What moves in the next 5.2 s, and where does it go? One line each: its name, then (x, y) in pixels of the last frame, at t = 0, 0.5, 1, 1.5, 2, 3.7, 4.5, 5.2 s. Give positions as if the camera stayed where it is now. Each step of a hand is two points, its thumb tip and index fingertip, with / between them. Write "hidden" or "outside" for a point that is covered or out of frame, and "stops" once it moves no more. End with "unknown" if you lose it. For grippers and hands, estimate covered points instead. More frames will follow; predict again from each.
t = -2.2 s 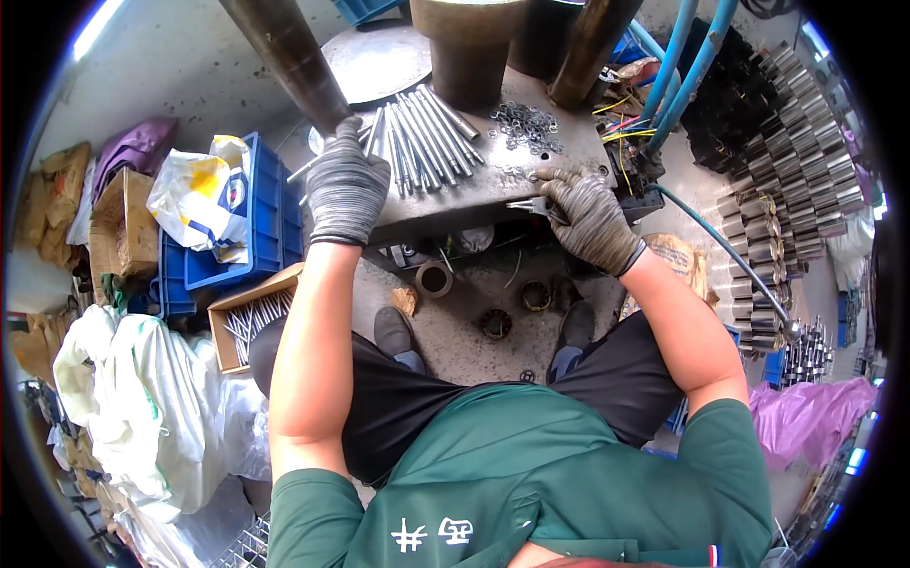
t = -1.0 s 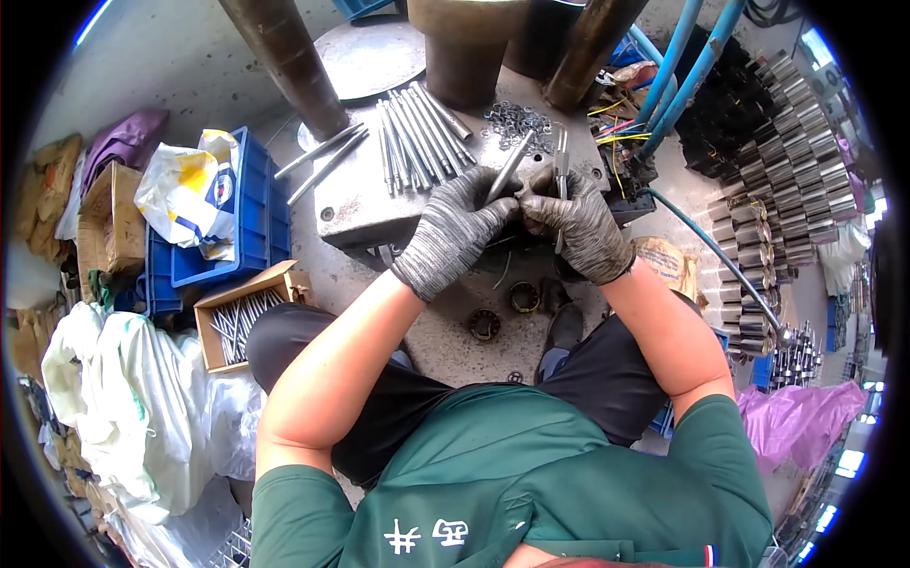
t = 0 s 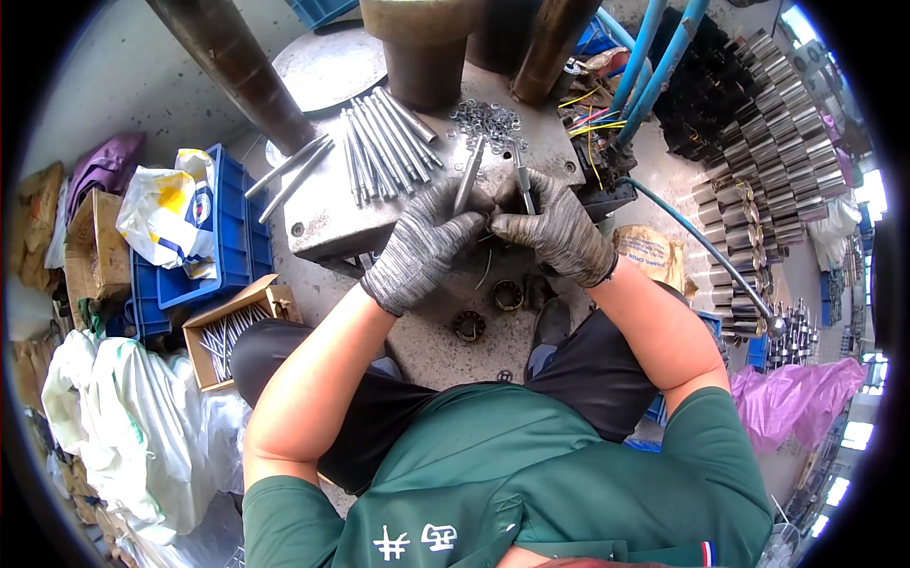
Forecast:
metal snap ring pliers: (525, 182) (543, 146) (550, 131) (483, 197) (505, 181) (503, 235) (523, 197) (508, 186)
steel rod: (468, 180) (434, 174) (399, 176) (395, 176) (418, 160) (476, 204) (409, 157) (389, 197)
left hand: (478, 218)/(482, 201) (461, 198)/(459, 197) (430, 190)/(428, 191) (429, 190)/(424, 182) (426, 181)/(443, 176) (448, 213)/(470, 193) (403, 210)/(414, 153) (391, 187)/(400, 150)
right hand: (495, 225)/(499, 210) (538, 155)/(543, 143) (543, 172)/(541, 124) (521, 218)/(485, 175) (532, 201)/(508, 168) (525, 260)/(492, 222) (532, 209)/(521, 184) (520, 194)/(509, 163)

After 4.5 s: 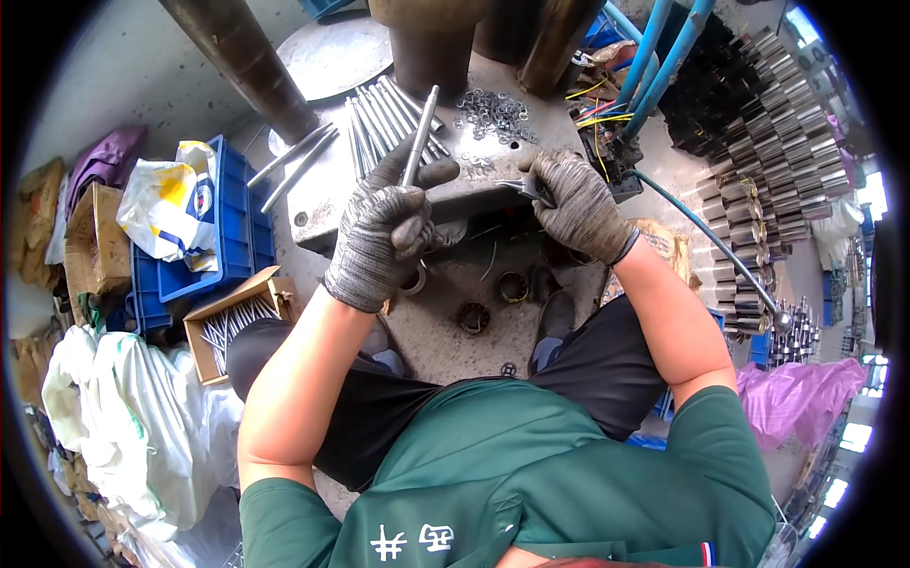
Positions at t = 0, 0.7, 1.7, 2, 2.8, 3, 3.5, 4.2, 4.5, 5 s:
metal snap ring pliers: (532, 187) (517, 176) (508, 172) (522, 168) (486, 195) (508, 176) (550, 175) (525, 223) (528, 222) (535, 189)
steel rod: (418, 145) (394, 185) (452, 171) (427, 158) (398, 167) (420, 152) (453, 179) (476, 213) (473, 219) (392, 155)
left hand: (412, 198)/(422, 141) (400, 174)/(408, 138) (468, 200)/(465, 187) (456, 189)/(455, 187) (434, 180)/(427, 178) (435, 180)/(440, 168) (442, 195)/(449, 169) (463, 212)/(479, 209) (464, 206)/(482, 212) (391, 174)/(389, 160)
right hand: (541, 200)/(530, 175) (529, 184)/(517, 154) (484, 208)/(491, 191) (522, 204)/(501, 179) (530, 219)/(490, 175) (543, 201)/(512, 161) (558, 198)/(543, 153) (548, 247)/(517, 206) (547, 246)/(512, 199) (545, 230)/(514, 185)

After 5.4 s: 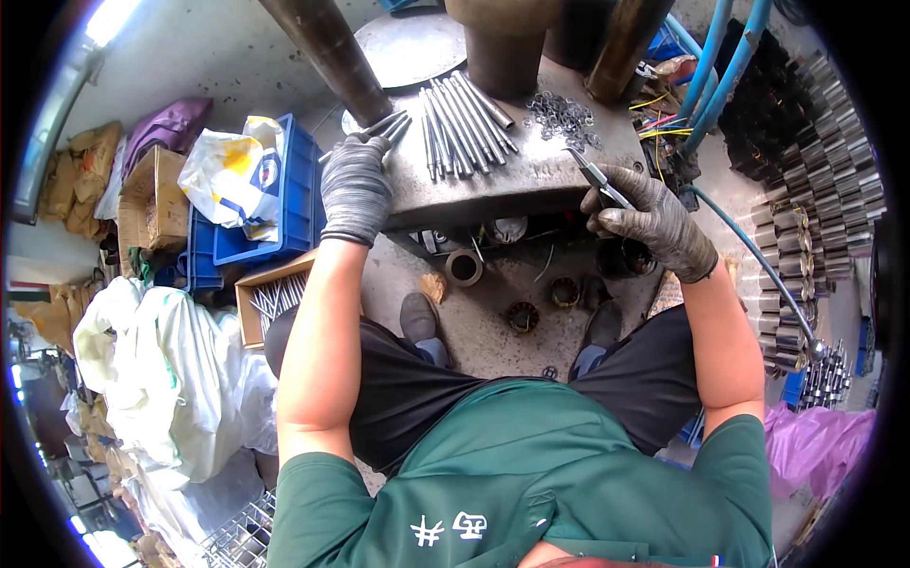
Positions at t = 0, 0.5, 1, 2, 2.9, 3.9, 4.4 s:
metal snap ring pliers: (599, 179) (606, 175) (639, 159) (595, 166) (627, 125) stops
steel rod: (381, 135) (382, 132) (369, 151) stops
steel rod: hidden hidden (423, 133) (400, 138) (539, 114) (583, 122) (578, 114)
left hand: (377, 162)/(384, 148) (382, 148)/(382, 124) (429, 177)/(426, 161) (400, 134)/(390, 124) (558, 132)/(556, 120) (591, 142)/(588, 125) (587, 132)/(590, 123)
right hand: (605, 219)/(586, 181) (609, 218)/(592, 193) (625, 179)/(619, 156) (585, 182)/(593, 170) (604, 138)/(609, 129) (608, 134)/(604, 127) (600, 137)/(601, 126)

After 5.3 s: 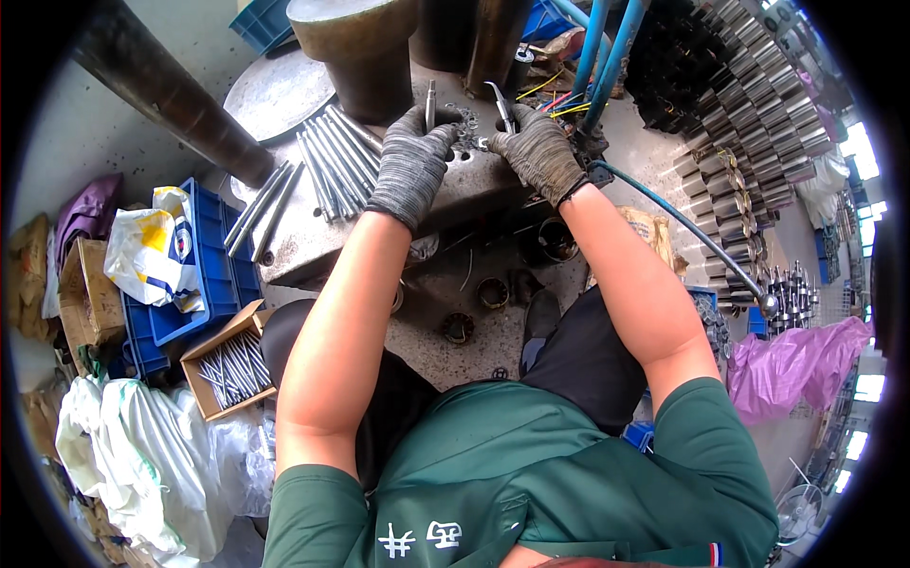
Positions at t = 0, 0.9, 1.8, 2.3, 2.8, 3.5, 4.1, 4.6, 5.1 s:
metal snap ring pliers: (505, 114) (512, 119) (486, 173) (460, 178) (484, 168) (498, 202) (479, 225) (468, 226) (514, 184)
steel rod: (431, 116) (450, 131) (397, 199) (391, 211) (395, 161) (437, 196) (446, 198) (434, 189) (398, 167)
left hand: (457, 127)/(460, 118) (470, 144)/(474, 138) (411, 166)/(411, 161) (402, 171)/(399, 177) (410, 173)/(419, 160) (425, 233)/(441, 178) (414, 221)/(438, 195) (396, 215)/(434, 184) (401, 193)/(394, 156)
right hand: (492, 140)/(502, 130) (490, 143)/(492, 137) (507, 186)/(480, 137) (487, 182)/(462, 157) (497, 188)/(475, 153) (513, 231)/(483, 193) (500, 254)/(463, 212) (486, 256)/(452, 208) (527, 204)/(519, 181)

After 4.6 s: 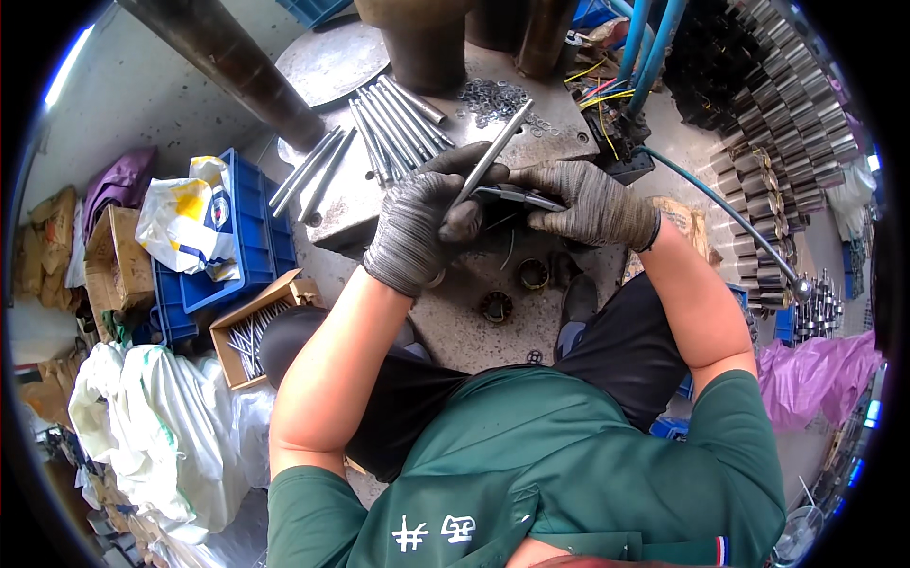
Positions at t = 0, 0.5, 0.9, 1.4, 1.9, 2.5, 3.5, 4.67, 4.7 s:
metal snap ring pliers: (520, 196) (564, 160) (556, 157) (548, 168) (544, 161) (558, 147) (516, 174) (548, 194) (547, 197)
steel rod: (491, 156) (456, 133) (472, 136) (464, 162) (486, 158) (498, 155) (433, 153) (502, 183) (502, 184)
left hand: (454, 177)/(489, 152) (460, 156)/(450, 124) (475, 182)/(477, 144) (469, 190)/(477, 157) (500, 194)/(500, 185) (514, 186)/(514, 183) (463, 170)/(464, 170) (478, 194)/(489, 177) (482, 195)/(494, 182)
right hand: (538, 226)/(505, 178) (576, 180)/(568, 157) (568, 168)/(563, 138) (559, 169)/(559, 160) (551, 168)/(554, 154) (526, 174)/(534, 162) (557, 185)/(517, 150) (567, 216)/(539, 176) (564, 220)/(535, 180)

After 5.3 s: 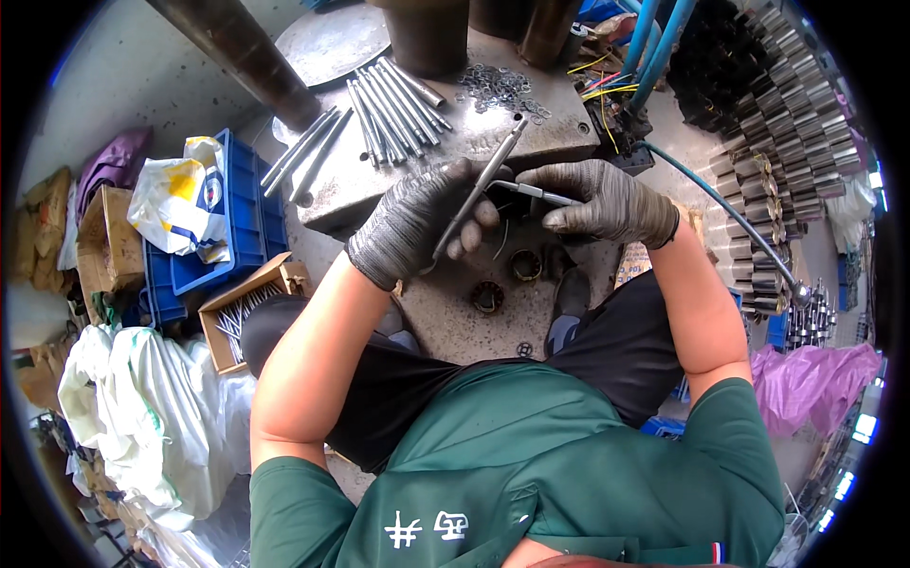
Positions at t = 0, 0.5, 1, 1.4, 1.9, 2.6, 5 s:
metal snap ring pliers: (537, 193) (563, 161) (564, 143) (616, 79) (606, 75) (624, 129) hidden
steel rod: (481, 187) (314, 135) hidden hidden hidden hidden hidden
small bunch of steel rods: (307, 155) (313, 134) (309, 147) (254, 202) (246, 325) hidden hidden
left hand: (464, 164)/(493, 181) (320, 148)/(300, 131) (318, 166)/(293, 152) (274, 215)/(271, 199) (260, 330)/(249, 329) (228, 271)/(228, 265) (443, 195)/(430, 185)
right hand: (550, 224)/(519, 182) (567, 197)/(542, 171) (575, 184)/(546, 151) (609, 84)/(582, 58) (615, 82)/(589, 65) (647, 95)/(611, 84) unknown

